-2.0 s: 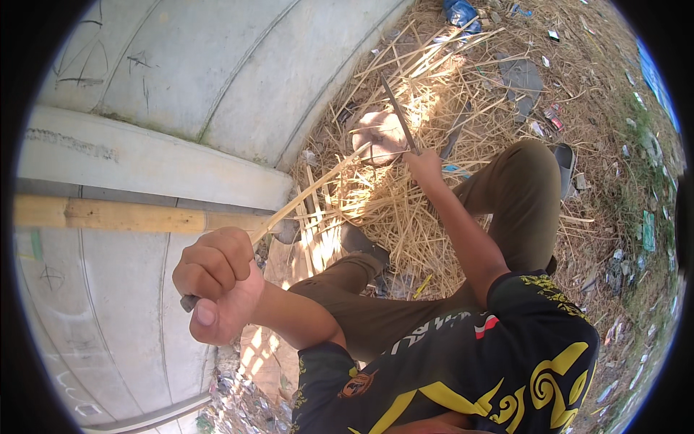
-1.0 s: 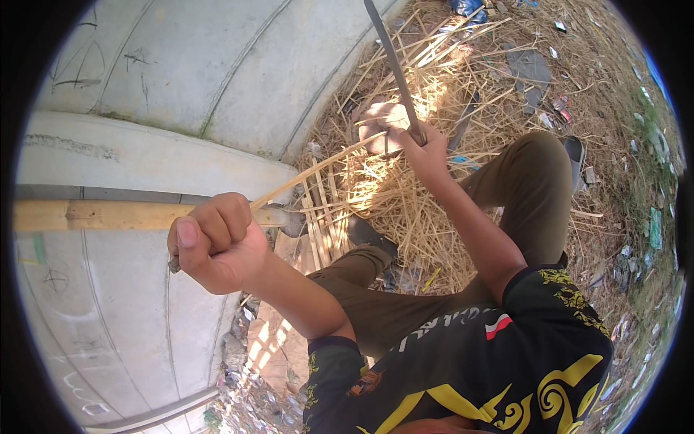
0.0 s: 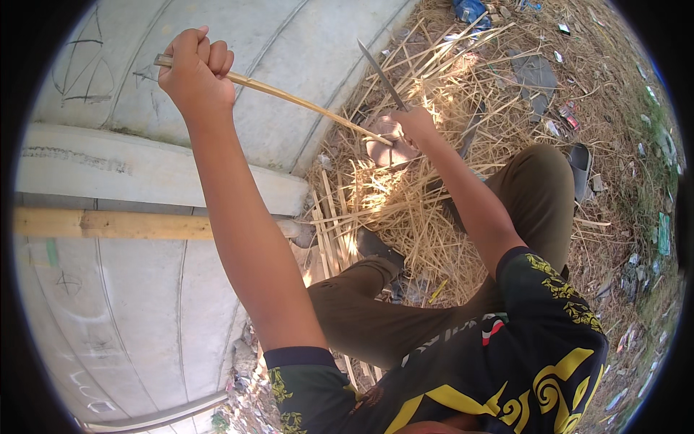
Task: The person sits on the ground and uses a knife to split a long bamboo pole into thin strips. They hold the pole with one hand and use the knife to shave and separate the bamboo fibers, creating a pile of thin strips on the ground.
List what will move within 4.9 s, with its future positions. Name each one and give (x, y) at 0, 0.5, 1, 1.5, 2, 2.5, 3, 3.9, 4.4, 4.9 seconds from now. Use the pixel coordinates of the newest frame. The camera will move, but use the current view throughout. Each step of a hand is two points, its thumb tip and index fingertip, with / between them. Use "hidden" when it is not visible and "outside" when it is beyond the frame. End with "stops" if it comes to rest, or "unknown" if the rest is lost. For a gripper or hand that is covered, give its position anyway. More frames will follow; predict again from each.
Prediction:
long thin bamboo strip: (293, 99) (304, 97) (294, 121) (295, 161) (307, 194) (295, 199) (296, 245) (269, 233) (280, 226) (273, 224)
machete with wooden handle: (386, 82) (377, 97) (387, 136) (411, 150) (431, 171) (413, 187) (412, 191) (409, 175) (407, 203) (407, 203)
left hand: (208, 30)/(187, 69) (215, 30)/(192, 74) (180, 80)/(172, 124) (182, 186)/(186, 217) (231, 287)/(213, 279) (185, 266)/(200, 282) (164, 337)/(189, 350) (180, 409)/(204, 412) (167, 391)/(193, 396) (162, 394)/(189, 397)
right hand: (395, 115)/(403, 127) (390, 121)/(397, 126) (402, 156)/(409, 153) (425, 167)/(435, 167) (449, 168)/(454, 165) (428, 180)/(436, 180) (437, 191)/(443, 189) (426, 194)/(435, 191) (471, 162)/(477, 158) (480, 172)/(479, 164)

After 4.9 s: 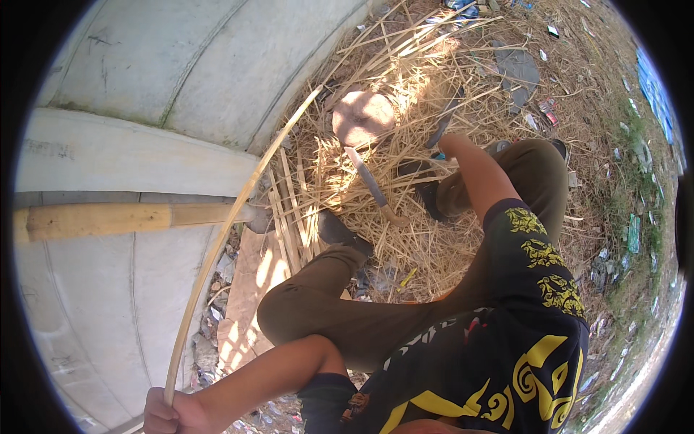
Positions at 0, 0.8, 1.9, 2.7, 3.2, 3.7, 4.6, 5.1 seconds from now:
long thin bamboo strip: (229, 221) (239, 229) outside (369, 271) (330, 212) (280, 267) (291, 239) (305, 234)
blue utility knife: (439, 156) (429, 159) (457, 202) (428, 188) (368, 195) (357, 244) (341, 321) (347, 311)
left hand: outside (145, 430)/(165, 429) outside (357, 401)/(352, 381) (384, 282)/(386, 287) (358, 303)/(356, 308) (354, 284)/(365, 291) (356, 280)/(368, 282)
right hand: (449, 159)/(447, 151) (437, 162)/(434, 150) (410, 155)/(386, 132) (359, 167)/(381, 161) (355, 135)/(335, 163) (362, 191)/(342, 179) (347, 270)/(357, 243) (348, 266)/(361, 238)

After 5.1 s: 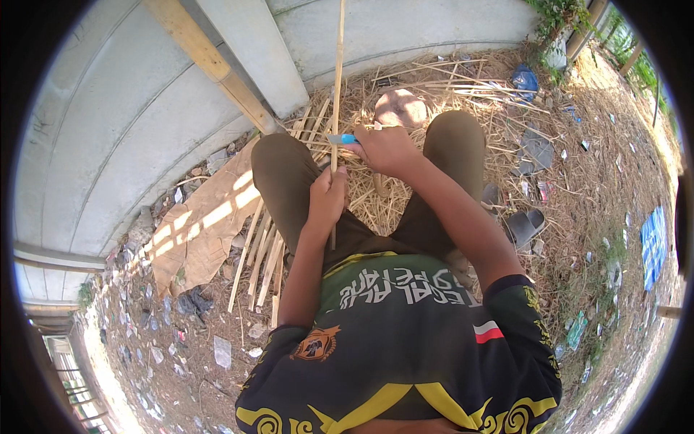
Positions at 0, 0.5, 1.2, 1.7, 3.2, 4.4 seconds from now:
long thin bamboo strip: (336, 114) (352, 114) (352, 124) (354, 118) (374, 136) (367, 119)
blue utility knife: (347, 139) (374, 113) (359, 158) (360, 149) (393, 114) (377, 125)
left hand: (344, 170)/(349, 181) (349, 176)/(351, 189) (350, 175)/(348, 185) (350, 174)/(349, 186) (359, 185)/(355, 200) (353, 182)/(349, 199)
right hand: (349, 149)/(368, 142) (372, 119)/(388, 123) (359, 166)/(373, 160) (360, 158)/(377, 153) (390, 120)/(402, 126) (379, 126)/(392, 128)

